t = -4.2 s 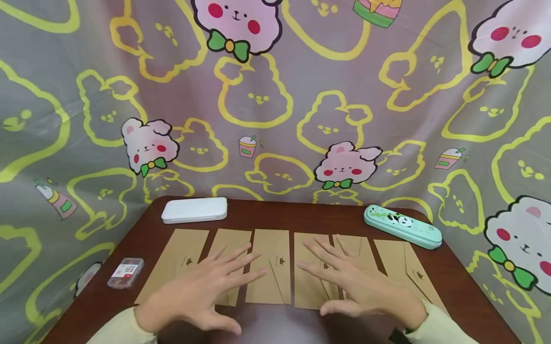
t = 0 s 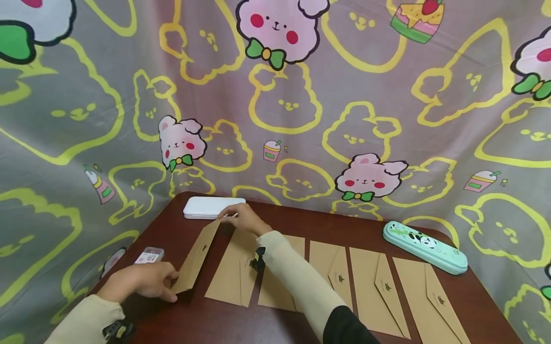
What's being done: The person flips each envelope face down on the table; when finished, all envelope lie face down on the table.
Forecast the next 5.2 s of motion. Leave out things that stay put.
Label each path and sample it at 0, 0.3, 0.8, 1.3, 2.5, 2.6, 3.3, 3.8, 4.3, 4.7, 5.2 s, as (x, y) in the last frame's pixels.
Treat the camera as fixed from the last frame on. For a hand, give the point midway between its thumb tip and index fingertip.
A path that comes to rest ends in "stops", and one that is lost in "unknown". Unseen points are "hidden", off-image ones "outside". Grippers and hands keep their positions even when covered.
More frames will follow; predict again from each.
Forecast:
right hand: (219, 219) (218, 216) (214, 213) (213, 213) (216, 220) (216, 222) (216, 232) (217, 233) (217, 232) (219, 230) (222, 224)

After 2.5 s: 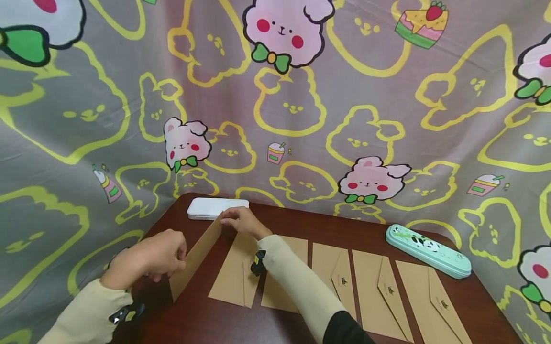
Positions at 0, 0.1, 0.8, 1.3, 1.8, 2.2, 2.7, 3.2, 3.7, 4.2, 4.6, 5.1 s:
left hand: (178, 270) (177, 270) (175, 270) (176, 270) (172, 267) (170, 266) (167, 266) (164, 265) (164, 270) (165, 273) stops
right hand: (220, 221) (220, 222) (220, 232) (220, 233) (221, 232) (222, 231) (226, 225) (227, 221) (227, 220) (224, 225) (224, 231) (224, 236)

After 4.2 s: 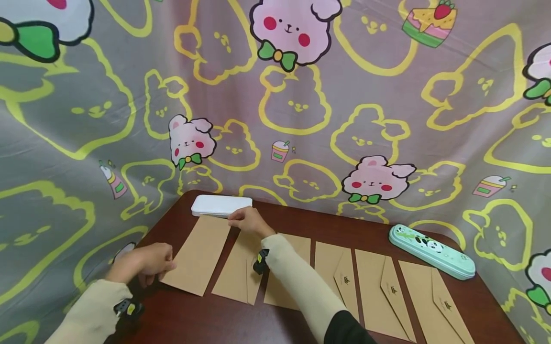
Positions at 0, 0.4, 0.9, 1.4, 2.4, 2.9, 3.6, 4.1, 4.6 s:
left hand: (169, 269) (171, 269) (171, 270) (197, 258) (220, 292) (222, 290) (222, 290) (216, 294) (214, 277)
right hand: (227, 222) (227, 228) (228, 233) (241, 223) (269, 238) (269, 237) (270, 236) (270, 233) (267, 226)

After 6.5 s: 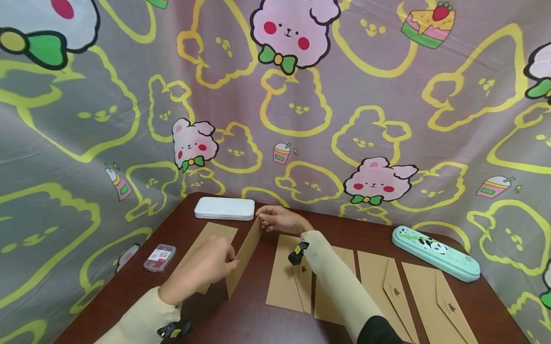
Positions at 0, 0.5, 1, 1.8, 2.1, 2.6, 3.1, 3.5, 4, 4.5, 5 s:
left hand: (234, 266) (230, 267) (230, 268) (228, 267) (223, 265) (214, 267) (218, 268) (222, 271) (224, 274) (224, 275) (231, 282)
right hand: (258, 217) (262, 221) (263, 230) (263, 234) (266, 232) (271, 228) (272, 226) (272, 225) (271, 232) (269, 237) (269, 239)

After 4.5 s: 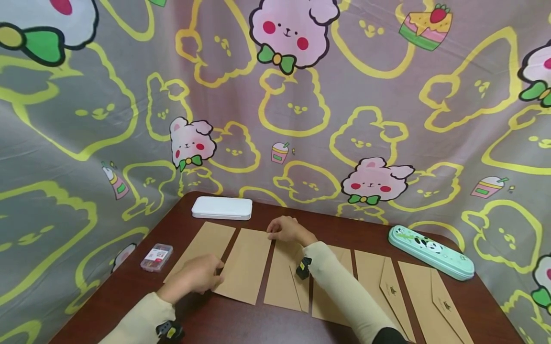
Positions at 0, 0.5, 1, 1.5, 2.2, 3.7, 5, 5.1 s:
left hand: (222, 275) (230, 282) (238, 291) (275, 279) (278, 286) (276, 286) (280, 288) (281, 288)
right hand: (267, 236) (267, 238) (264, 245) (304, 245) (307, 246) (308, 241) (307, 232) (306, 230)

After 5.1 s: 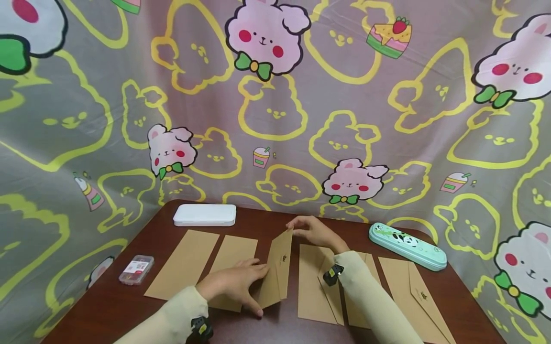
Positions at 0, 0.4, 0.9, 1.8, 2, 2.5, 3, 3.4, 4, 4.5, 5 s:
left hand: (266, 291) (270, 291) (272, 293) (275, 264) (274, 272) (272, 279) (272, 279) (270, 278) (268, 280) (268, 280) (263, 281)
right hand: (290, 232) (286, 227) (283, 225) (282, 225) (281, 225) (281, 226) (285, 228) (291, 234) (288, 244) (287, 248) (291, 244)

